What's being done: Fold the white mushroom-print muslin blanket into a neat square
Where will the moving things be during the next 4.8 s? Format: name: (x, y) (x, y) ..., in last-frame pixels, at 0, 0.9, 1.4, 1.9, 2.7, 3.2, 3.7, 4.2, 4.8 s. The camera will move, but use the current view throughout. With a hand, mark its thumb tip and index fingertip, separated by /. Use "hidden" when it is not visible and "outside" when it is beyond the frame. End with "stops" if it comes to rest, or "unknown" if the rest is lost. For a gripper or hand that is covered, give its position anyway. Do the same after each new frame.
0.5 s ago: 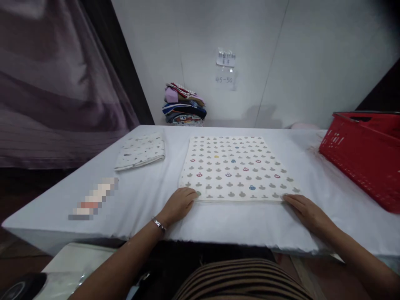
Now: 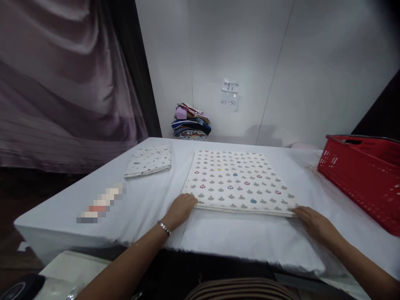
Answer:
left hand: (192, 204)/(197, 205) (206, 212)/(210, 210) (180, 210)/(191, 205) (213, 182)/(211, 174) (209, 162)/(204, 157) (206, 158)/(202, 155) (191, 192)/(191, 182) (185, 211)/(191, 205) (188, 205)/(194, 202)
right hand: (302, 219)/(288, 212) (256, 216)/(243, 211) (253, 218)/(243, 207) (233, 184)/(229, 177) (241, 161)/(243, 159) (251, 159)/(253, 156) (290, 209)/(285, 196) (302, 234)/(291, 220) (299, 227)/(286, 215)

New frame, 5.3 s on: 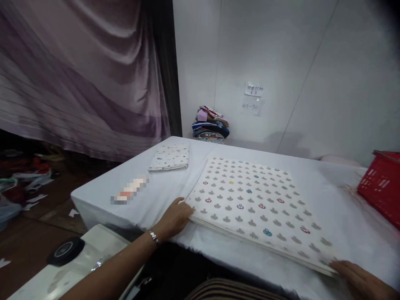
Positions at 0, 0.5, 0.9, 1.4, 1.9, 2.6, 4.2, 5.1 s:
white mushroom-print muslin blanket: (250, 198) (256, 194) (249, 185) (247, 183) (246, 182) (244, 183) (248, 177) (249, 196)
left hand: (186, 216)/(192, 217) (199, 175)/(200, 177) (210, 160)/(210, 162) (208, 160)/(209, 161) (209, 159)/(208, 161) (210, 160)/(208, 162) (217, 150)/(213, 146) (214, 158)/(207, 158)

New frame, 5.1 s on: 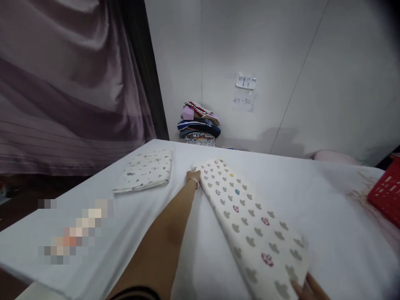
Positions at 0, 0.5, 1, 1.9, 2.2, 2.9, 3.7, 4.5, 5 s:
white mushroom-print muslin blanket: (246, 215) (244, 221) (223, 223) (221, 214) (219, 216) (224, 210) (268, 225) (273, 230) (263, 220)
left hand: (201, 170)/(193, 169) (214, 189)/(207, 188) (207, 183)/(197, 179) (193, 211)/(193, 192) (193, 198)/(196, 188) (194, 253)/(210, 242) (197, 251)/(197, 233) (203, 231)/(198, 239) (202, 216)/(196, 210)

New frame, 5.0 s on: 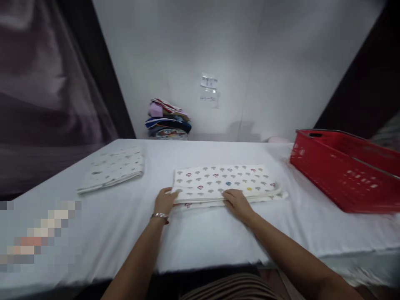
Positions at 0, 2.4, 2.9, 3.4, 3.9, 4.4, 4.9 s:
white mushroom-print muslin blanket: (225, 182) (231, 183) (233, 189) (230, 182) (223, 181) (224, 183) (227, 182)
left hand: (179, 190)/(174, 189) (183, 165)/(182, 169) unknown

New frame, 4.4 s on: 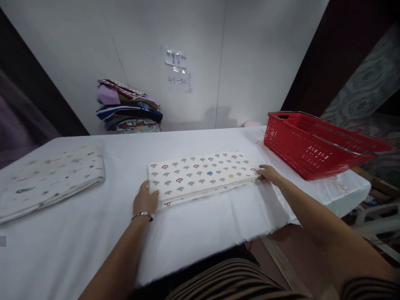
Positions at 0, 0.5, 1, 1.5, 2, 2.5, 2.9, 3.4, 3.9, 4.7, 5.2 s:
white mushroom-print muslin blanket: (204, 175) (207, 174) (207, 175) (208, 175) (203, 173) (203, 173) (203, 173) (203, 173) (201, 179) (202, 183) (204, 180)
left hand: (157, 190)/(148, 180) (157, 194)/(149, 184) (187, 198)/(187, 196) (189, 198)/(189, 199) (186, 188)/(185, 179) (187, 187)/(185, 179) (178, 172)/(173, 165) (175, 177)/(170, 168) (148, 190)/(151, 191) (149, 221)/(150, 222) (151, 216)/(155, 214)
right hand: (255, 170)/(257, 165) (257, 172)/(259, 167) (223, 188)/(218, 185) (220, 189)/(213, 186) (212, 180)/(208, 180) (207, 164)/(209, 156) (222, 158)/(226, 152) (233, 161)/(235, 156) (231, 169)/(229, 165) (154, 213)/(156, 212) (155, 217)/(154, 216)

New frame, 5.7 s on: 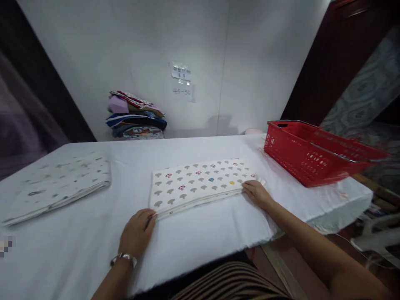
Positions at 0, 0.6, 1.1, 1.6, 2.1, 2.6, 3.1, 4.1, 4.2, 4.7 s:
left hand: (155, 216)/(156, 215) (167, 210)/(167, 210) (173, 195)/(171, 195) (177, 182)/(170, 175) (174, 179)/(166, 172) (182, 177)/(175, 170) (184, 178)/(177, 171) (194, 204)/(194, 200) stops
right hand: (245, 189)/(240, 187) (255, 177)/(257, 178) (241, 177)/(240, 171) unknown

